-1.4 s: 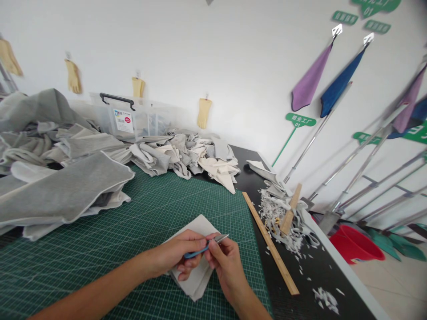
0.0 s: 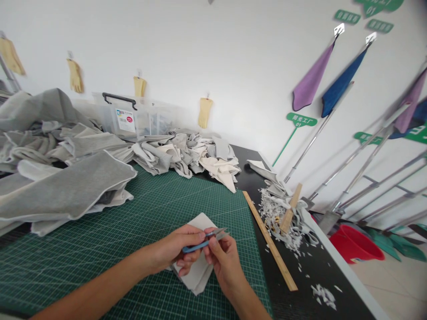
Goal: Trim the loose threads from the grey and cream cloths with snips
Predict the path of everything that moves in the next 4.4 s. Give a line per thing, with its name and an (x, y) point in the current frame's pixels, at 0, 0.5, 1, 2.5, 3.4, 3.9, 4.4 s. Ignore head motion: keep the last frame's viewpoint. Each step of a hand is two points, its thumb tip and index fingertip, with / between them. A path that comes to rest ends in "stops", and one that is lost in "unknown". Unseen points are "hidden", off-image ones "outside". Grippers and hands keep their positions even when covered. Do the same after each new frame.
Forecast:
blue-handled thread snips: (205, 242) (198, 259) (189, 264) hidden hidden hidden (57, 284)
grey cloth with cream edge: (152, 157) (152, 157) (152, 157) (139, 156) (155, 150) (170, 118) (188, 251)
left hand: (206, 234)/(207, 255) (201, 250)/(201, 273) (182, 292)/(193, 248) unknown
right hand: (209, 237)/(204, 233) (203, 250)/(196, 249) (183, 266)/(177, 271) (140, 155)/(129, 146) (159, 138)/(160, 138) (187, 81)/(189, 86) (236, 211)/(233, 199)

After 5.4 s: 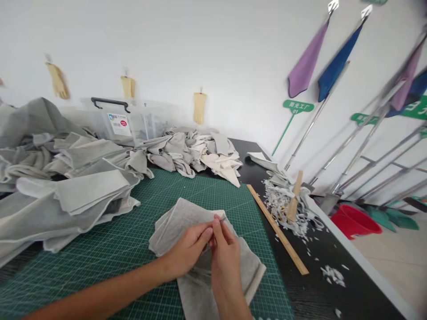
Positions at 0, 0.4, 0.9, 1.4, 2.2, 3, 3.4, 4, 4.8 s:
blue-handled thread snips: (215, 226) (203, 235) (217, 235) (245, 279) (235, 269) (231, 260) (225, 247) (216, 263) (221, 277)
left hand: (215, 227)/(222, 238) (202, 240)/(208, 220) (212, 248)/(217, 221) (237, 300)/(246, 260) (224, 291)/(233, 255) (222, 280)/(230, 247) (221, 261)/(228, 232) (205, 287)/(214, 248) (210, 305)/(220, 261)
right hand: (215, 221)/(213, 215) (205, 231)/(203, 228) (214, 236)/(212, 226) (241, 281)/(236, 269) (229, 272)/(226, 264) (226, 263)/(222, 255) (222, 248)/(219, 240) (209, 268)/(207, 260) (214, 282)/(212, 273)

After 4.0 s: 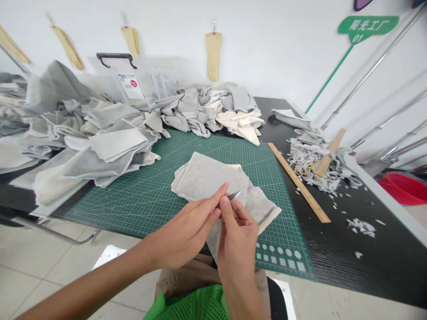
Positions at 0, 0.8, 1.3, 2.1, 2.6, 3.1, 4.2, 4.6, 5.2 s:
blue-handled thread snips: (229, 198) (234, 210) (243, 203) (243, 210) (237, 210) (236, 205) (234, 211) stops
left hand: (217, 214)/(226, 187) (221, 227)/(232, 196) (235, 218)/(245, 187) (234, 224)/(245, 194) (226, 227)/(237, 196) (225, 222)/(235, 193) (223, 226)/(233, 197) unknown
right hand: (221, 201)/(220, 196) (226, 212)/(225, 207) (239, 204)/(238, 198) (238, 210)/(236, 205) (230, 212)/(229, 205) (230, 208)/(228, 203) (229, 211)/(227, 208) stops

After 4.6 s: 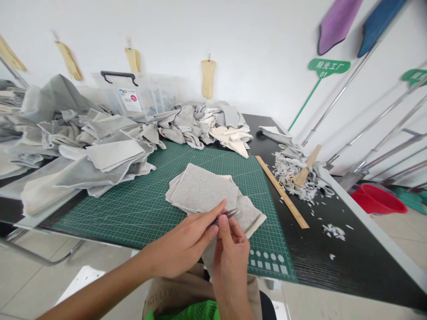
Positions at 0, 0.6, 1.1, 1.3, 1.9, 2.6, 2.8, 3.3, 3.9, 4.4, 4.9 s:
blue-handled thread snips: (225, 215) (225, 216) (201, 235) (155, 198) (146, 175) (148, 178) (148, 178) (148, 178) (151, 181) (154, 181) (156, 182)
grey cloth with cream edge: (210, 196) (210, 196) (210, 196) (210, 196) (206, 210) (208, 207) (208, 208) (205, 184) (132, 76) (100, 134) (105, 158)
right hand: (222, 215)/(220, 213) (222, 217)/(221, 214) (229, 239)/(229, 227) (248, 251)/(247, 236) (217, 202)/(230, 176) (206, 190)/(213, 173) (207, 188)/(211, 184) (213, 166)/(217, 165) (142, 74)/(153, 71) (97, 103)/(111, 101) (167, 144)/(168, 140)

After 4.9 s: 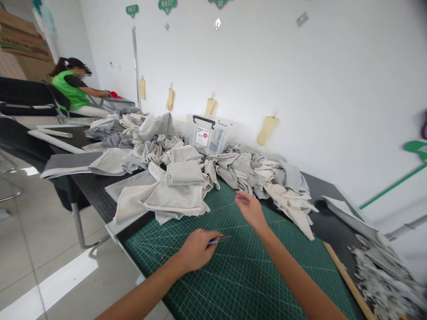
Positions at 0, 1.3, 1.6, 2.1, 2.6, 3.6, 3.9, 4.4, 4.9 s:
blue-handled thread snips: (218, 240) (235, 220) (235, 220) (236, 221) (231, 212) (232, 218) (241, 233) (287, 274) (294, 270)
folded grey cloth: hidden (244, 164) (244, 164) (243, 164) (287, 155) outside outside stops
left hand: (217, 240)/(226, 241) (239, 220)/(245, 221) (238, 219)/(244, 221) (239, 220)/(245, 223) (237, 213)/(241, 214) (242, 222)/(241, 220) (250, 236)/(249, 230) (300, 283)/(302, 276) (303, 281)/(300, 260)
right hand: (236, 199)/(235, 192) (256, 189)/(254, 183) (244, 172)/(246, 167) (249, 166)/(247, 169) (305, 149)/(300, 152) outside/(310, 301) outside/(319, 308) (303, 297)/(291, 278) (301, 272)/(289, 268)

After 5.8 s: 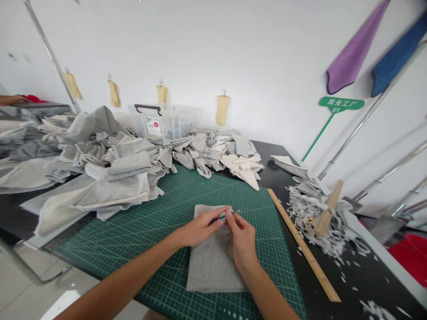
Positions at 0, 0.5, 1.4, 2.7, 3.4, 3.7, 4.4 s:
blue-handled thread snips: (224, 216) (222, 216) (223, 216) (224, 217) (212, 251) (213, 249) (214, 264)
left hand: (225, 222)/(231, 206) (224, 222)/(229, 206) (225, 221)/(231, 207) (224, 223)/(231, 206) (210, 261)/(218, 233) (209, 259)/(219, 234) (207, 275)/(218, 246)
right hand: (229, 214)/(224, 214) (226, 215)/(222, 211) (226, 216)/(222, 212) (225, 217)/(222, 213) (215, 251)/(209, 249) (214, 250)/(209, 249) (214, 262)/(208, 259)

